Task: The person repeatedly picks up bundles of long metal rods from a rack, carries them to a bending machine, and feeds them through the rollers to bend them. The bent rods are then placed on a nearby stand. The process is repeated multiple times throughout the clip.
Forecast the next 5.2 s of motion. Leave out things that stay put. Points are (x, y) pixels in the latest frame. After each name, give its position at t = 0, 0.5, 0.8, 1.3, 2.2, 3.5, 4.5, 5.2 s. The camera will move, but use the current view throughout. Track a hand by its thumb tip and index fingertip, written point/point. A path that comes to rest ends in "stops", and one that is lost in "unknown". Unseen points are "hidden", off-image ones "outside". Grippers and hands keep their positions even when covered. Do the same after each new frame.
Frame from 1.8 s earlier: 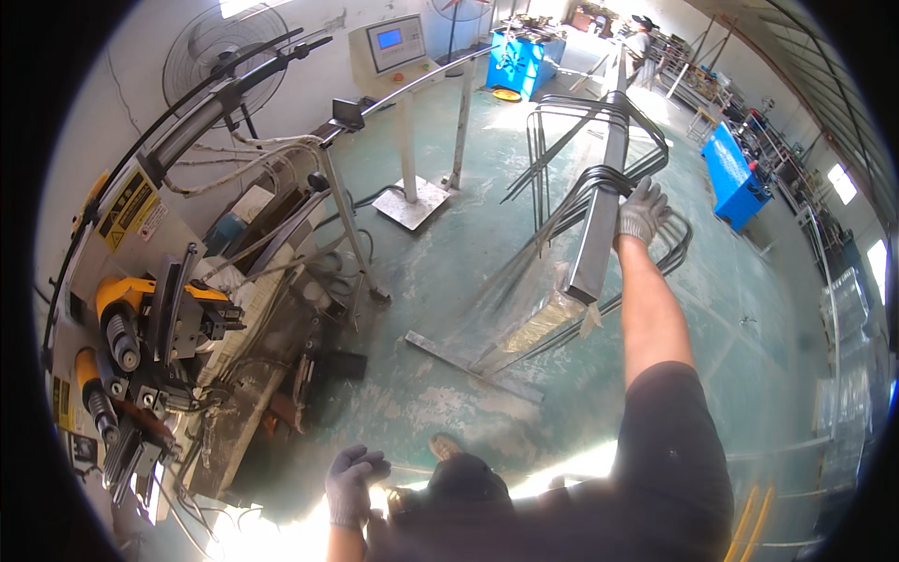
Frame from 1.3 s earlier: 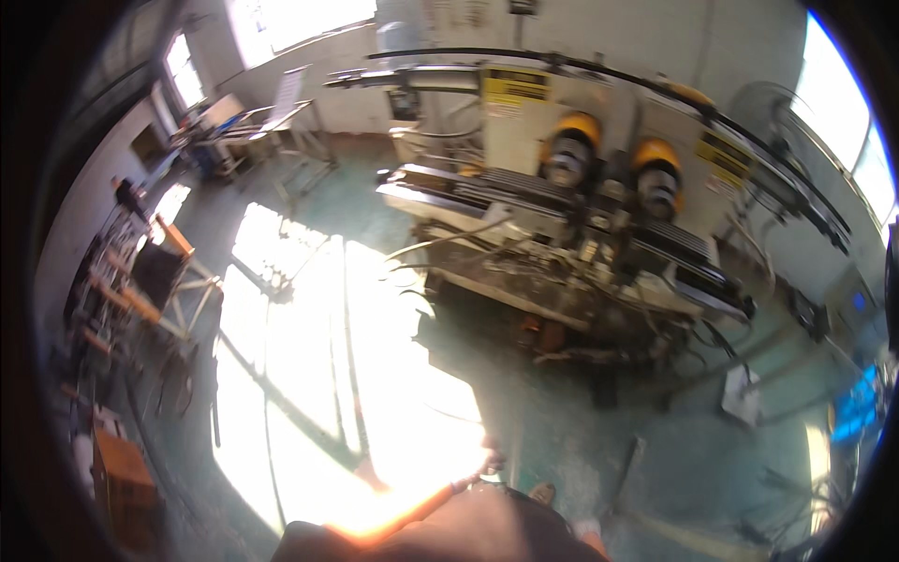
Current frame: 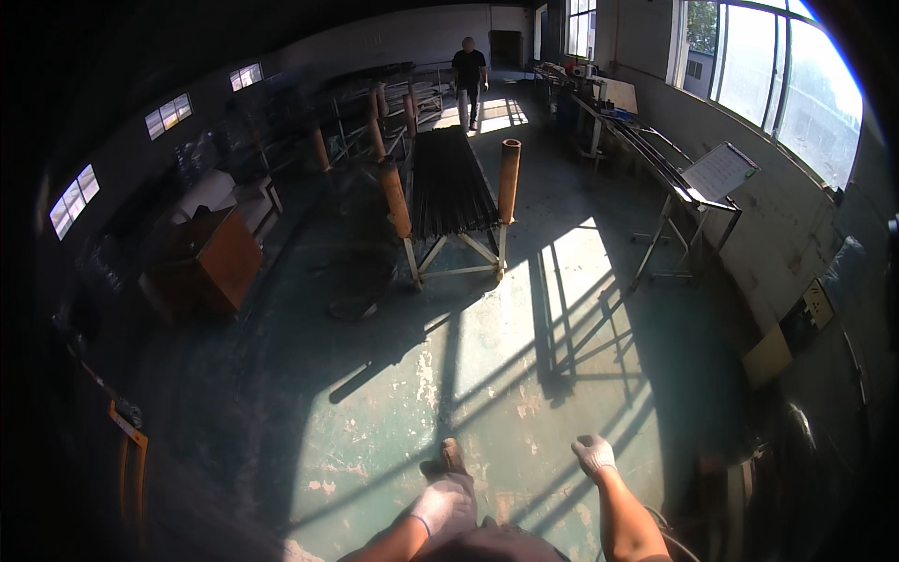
bundle of long black metal rods: hidden hidden hidden hidden hidden (476, 180) (455, 189) (477, 219)
left hand: (459, 493)/(462, 486) (402, 253)/(401, 250) (392, 187)/(391, 183) (398, 161)/(388, 155) (396, 162)/(388, 156) (408, 165)/(405, 160) (453, 190)/(458, 198) (488, 189)/(486, 191)
right hand: (576, 447)/(581, 444) (555, 429)/(555, 437) (536, 344)/(542, 353) (488, 219)/(496, 224) (475, 212)/(477, 212) (464, 212)/(462, 214) (459, 228)/(468, 233) (480, 436)/(492, 436)

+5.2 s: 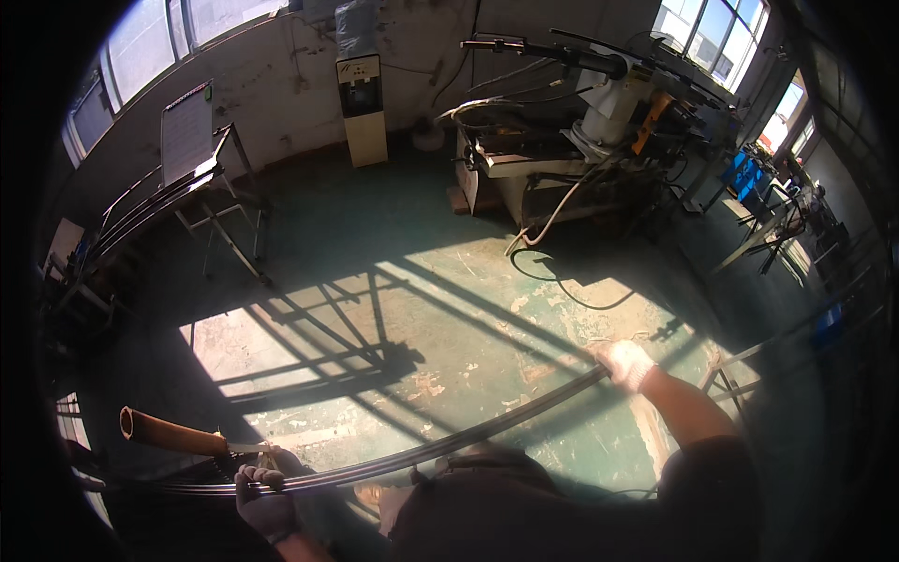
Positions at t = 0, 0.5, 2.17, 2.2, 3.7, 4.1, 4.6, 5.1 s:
bundle of long black metal rods: (323, 481) (514, 262) (676, 130) (675, 131) (670, 138) (675, 137) (663, 130) (643, 141)
left hand: (239, 472)/(244, 474) (410, 207)/(407, 202) (604, 124)/(599, 117) (605, 123)/(600, 117) (621, 129)/(617, 122) (635, 130)/(628, 123) (628, 123)/(626, 123) (552, 123)/(550, 121)
right hand: (605, 366)/(595, 360) (639, 295)/(640, 289) (694, 133)/(689, 130) (692, 132)/(687, 128) (680, 133)/(674, 136) (682, 139)/(679, 138) (676, 173)/(671, 176) (666, 214)/(663, 213)

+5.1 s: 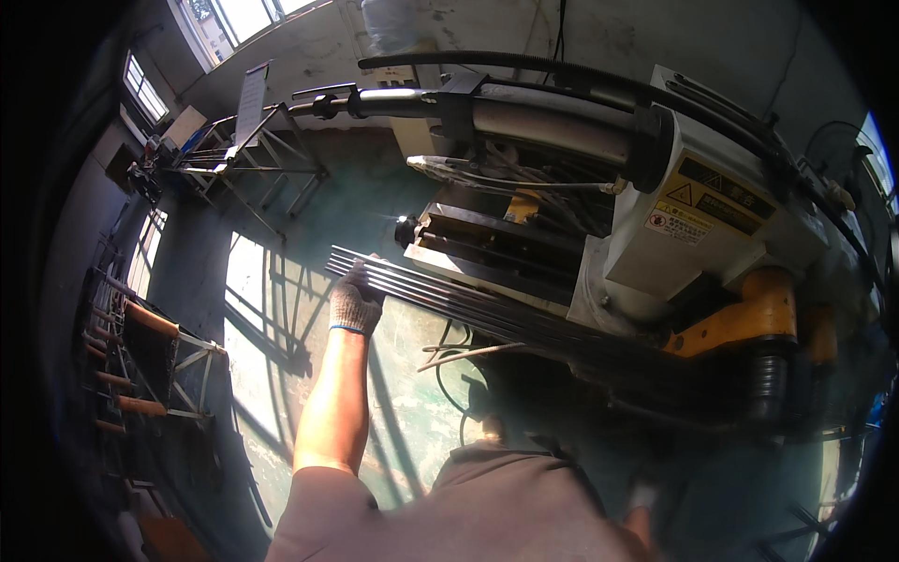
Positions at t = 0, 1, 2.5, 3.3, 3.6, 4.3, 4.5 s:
bundle of long black metal rods: (646, 368) (679, 390) (753, 391) (774, 396) (786, 400) (793, 406) (793, 405)
left hand: (359, 263)/(369, 256) (317, 284)/(335, 279) (507, 333)/(528, 342) (552, 127)/(552, 122) (783, 148)/(760, 118) (889, 282)/(885, 243) (888, 274)/(880, 245)
right hand: (636, 474)/(641, 468) (604, 490)/(608, 481) (782, 409)/(774, 397) (790, 385)/(781, 379) (783, 376)/(780, 371) stops

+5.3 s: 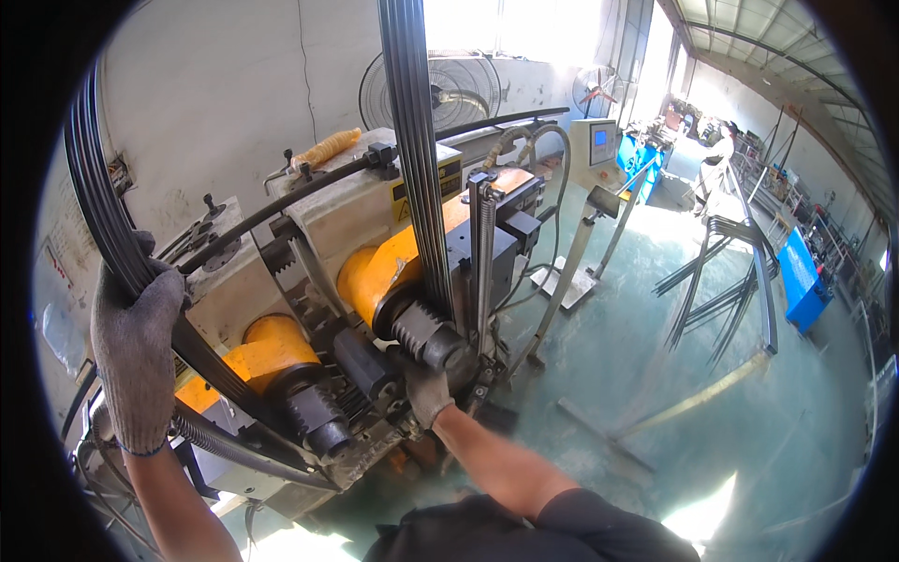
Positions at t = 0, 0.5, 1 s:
left hand: (168, 269)/(156, 255) (130, 269)/(130, 248) (130, 288)/(117, 261)

